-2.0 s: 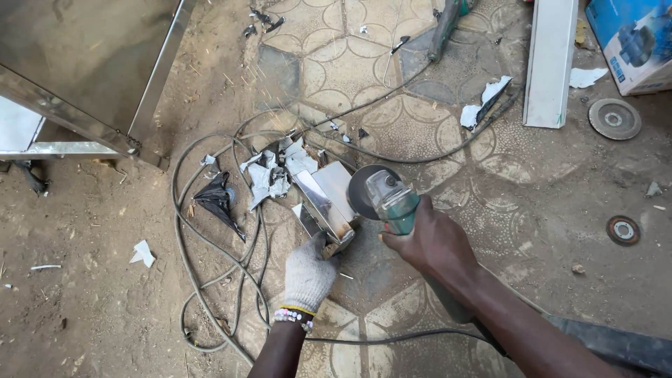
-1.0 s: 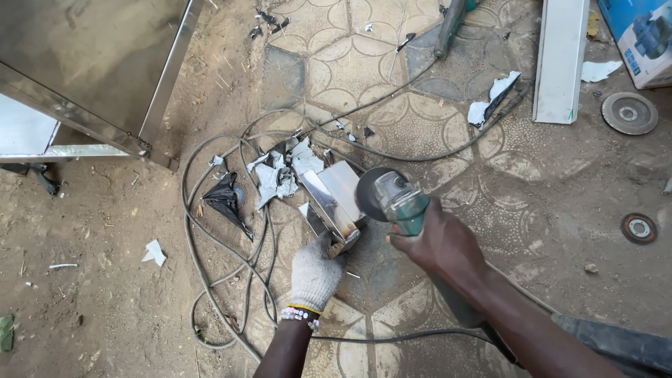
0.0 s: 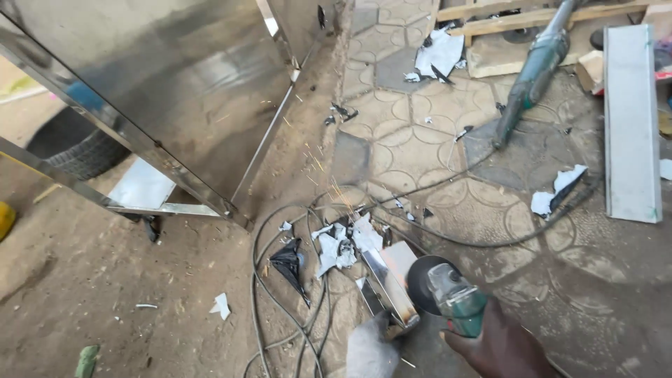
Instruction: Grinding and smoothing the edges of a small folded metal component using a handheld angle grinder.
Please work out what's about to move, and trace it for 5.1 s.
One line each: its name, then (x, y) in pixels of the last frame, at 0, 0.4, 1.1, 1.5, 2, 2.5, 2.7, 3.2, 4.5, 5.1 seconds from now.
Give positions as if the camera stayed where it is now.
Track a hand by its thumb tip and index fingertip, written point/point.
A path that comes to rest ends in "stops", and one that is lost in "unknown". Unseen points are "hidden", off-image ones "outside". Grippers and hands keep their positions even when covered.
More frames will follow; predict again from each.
green angle grinder with black disc: (464, 308) (472, 312) (480, 305) (471, 313) (463, 322) (478, 310) (512, 306) (479, 316) (504, 346) (525, 344)
small folded steel component: (391, 279) (393, 286) (395, 286) (394, 287) (393, 286) (396, 286) (402, 288) (396, 290) (402, 290) (404, 290)
left hand: (404, 336)/(404, 314) (404, 343)/(405, 321) (398, 352)/(393, 318) (396, 356)/(402, 326) (402, 349)/(399, 320) (401, 353)/(398, 321) (399, 352)/(393, 319) (398, 355)/(398, 329) (400, 354)/(399, 322) (394, 356)/(399, 322)
right hand: (444, 334)/(482, 313) (452, 334)/(491, 315) (459, 326)/(500, 308) (453, 339)/(488, 306) (441, 348)/(479, 323) (460, 334)/(495, 309) (482, 325)/(530, 313) (457, 341)/(502, 321) (478, 370)/(504, 350) (496, 365)/(544, 342)

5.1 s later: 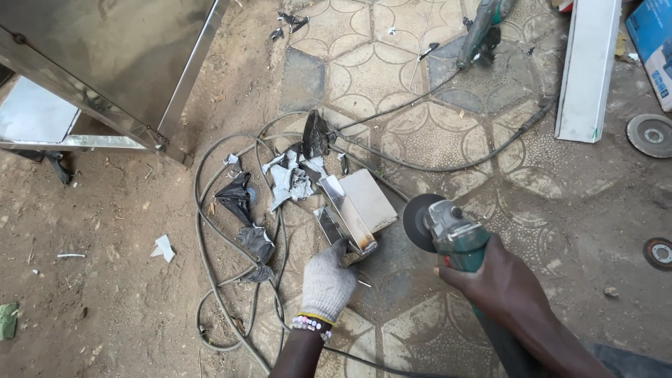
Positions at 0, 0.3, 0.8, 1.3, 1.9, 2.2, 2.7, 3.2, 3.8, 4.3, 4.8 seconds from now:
green angle grinder with black disc: (465, 249) (440, 236) (435, 238) (440, 233) (436, 233) (419, 239) (417, 231) (415, 241) (459, 227) (436, 233) (474, 241)
left hand: (345, 271)/(349, 240) (346, 268)/(350, 253) (345, 272)/(347, 241) (339, 274)/(345, 242) (346, 268)/(348, 243) (345, 268)/(345, 240) (347, 265)/(344, 253) (349, 266)/(345, 248) (352, 265)/(347, 246) (353, 264)/(348, 250) (351, 265)/(350, 244)
right hand: (438, 270)/(480, 246) (416, 260)/(457, 236) (410, 261)/(450, 236) (416, 256)/(455, 235) (414, 254)/(450, 236) (401, 261)/(434, 234) (399, 259)/(435, 222) (399, 270)/(431, 241) (434, 246)/(470, 229) (416, 256)/(449, 237) (441, 254)/(472, 241)

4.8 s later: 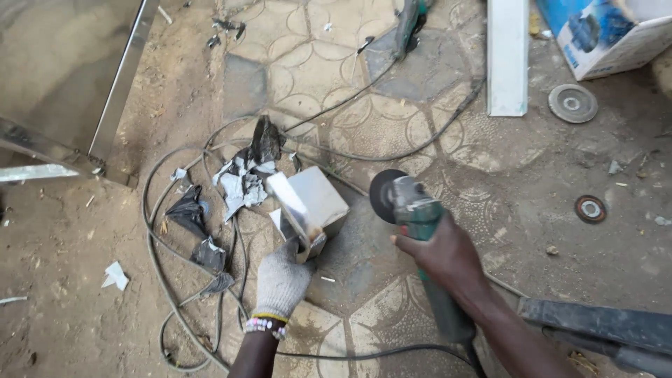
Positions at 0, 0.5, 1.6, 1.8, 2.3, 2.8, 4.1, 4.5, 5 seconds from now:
green angle grinder with black disc: (422, 223) (447, 290) (393, 291) (394, 282) (394, 279) (402, 292) (393, 267) (393, 280) (403, 320)
small folded steel component: (309, 207) (320, 241) (310, 239) (310, 239) (308, 239) (314, 240) stops
left hand: (311, 264)/(309, 243) (312, 243)/(304, 246) (292, 244)/(296, 232) (300, 242)/(299, 235) (298, 242)/(291, 244) (305, 244)/(298, 245) (306, 244)/(297, 231) (305, 244)/(299, 235) (295, 249)/(295, 238)
right hand: (392, 240)/(421, 223) (417, 316)/(445, 274) (376, 326)/(399, 280) (378, 320)/(401, 264) (378, 314)/(402, 274) (387, 329)/(406, 284) (377, 303)/(392, 263) (376, 319)/(394, 264) (391, 361)/(399, 315)

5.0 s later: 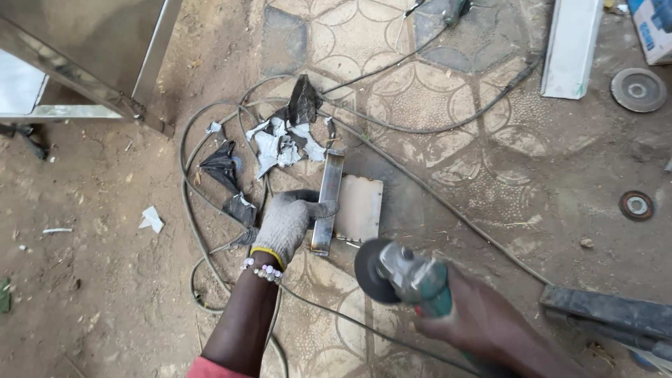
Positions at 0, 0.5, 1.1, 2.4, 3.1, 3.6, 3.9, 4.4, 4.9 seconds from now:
green angle grinder with black disc: (430, 289) (427, 227) (415, 224) (461, 286) (464, 246) (422, 240) (395, 244) (383, 254) (377, 249)
small folded steel component: (348, 206) (337, 207) (332, 209) (343, 210) (341, 206) (335, 206) (332, 207) stops
left hand: (330, 210)/(329, 199) (329, 204)/(304, 227) (325, 207)/(318, 202) (328, 206)/(330, 207) (320, 203)/(323, 205) (321, 203)/(307, 213) (321, 204)/(314, 211) (320, 204)/(308, 214) (317, 204)/(311, 208)
right hand: (416, 324)/(426, 284) (409, 262)/(431, 227) (377, 254)/(408, 226) (436, 316)/(466, 273) (432, 269)/(480, 242) (401, 265)/(445, 237) (377, 269)/(414, 240) (377, 286)/(405, 249) (373, 282)/(400, 239)

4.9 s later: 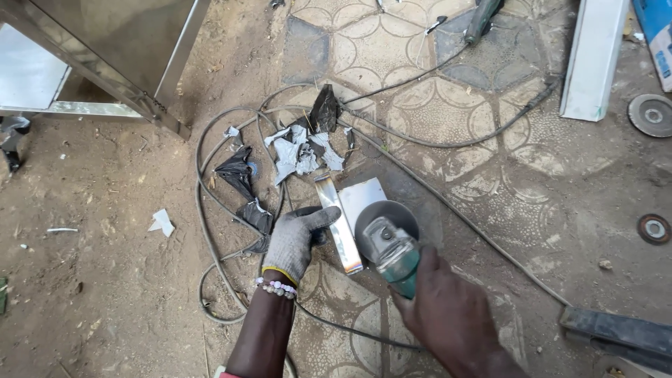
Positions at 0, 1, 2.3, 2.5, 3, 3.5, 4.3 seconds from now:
green angle grinder with black disc: (399, 262) (418, 285) (394, 183) (378, 190) (386, 192) (380, 190) (411, 176)
left hand: (339, 214)/(332, 218) (339, 212)/(331, 217) (354, 226)/(343, 225) stops
right hand: (395, 296)/(423, 253) (399, 303)/(438, 273) (384, 222)/(420, 187) (369, 230)/(402, 196) (382, 230)/(413, 201) (379, 223)/(407, 196) (400, 211)/(438, 179)

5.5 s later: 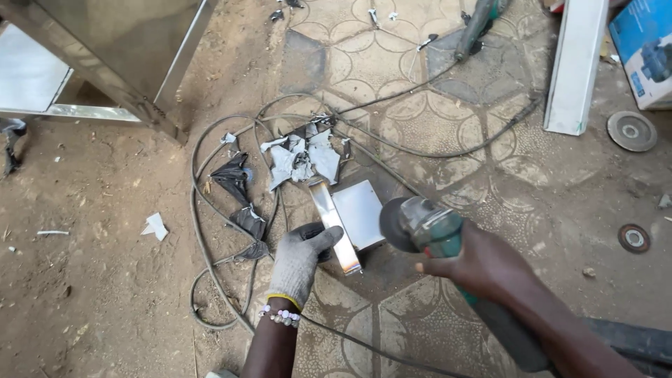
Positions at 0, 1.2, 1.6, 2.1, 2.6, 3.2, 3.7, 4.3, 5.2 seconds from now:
green angle grinder with black disc: (443, 237) (481, 302) (450, 259) (484, 291) (507, 281) (511, 280) (486, 290) (480, 288) (475, 284)
small folded steel component: (350, 219) (355, 220) (353, 222) (353, 221) (357, 226) (394, 244) stops
left hand: (346, 230)/(334, 227) (344, 228)/(339, 233) (340, 224)/(338, 231) (339, 220)/(328, 236) (348, 227)/(349, 206) (388, 224)/(390, 224) (390, 231)/(391, 215) (385, 233)/(390, 215) (385, 236)/(387, 220)
right hand: (406, 271)/(449, 240) (457, 327)/(487, 289) (427, 286)/(472, 261) (452, 312)/(490, 280) (484, 317)/(506, 261) (482, 304)/(511, 266) (461, 320)/(491, 267) (460, 320)/(492, 266) (456, 318)/(481, 245)

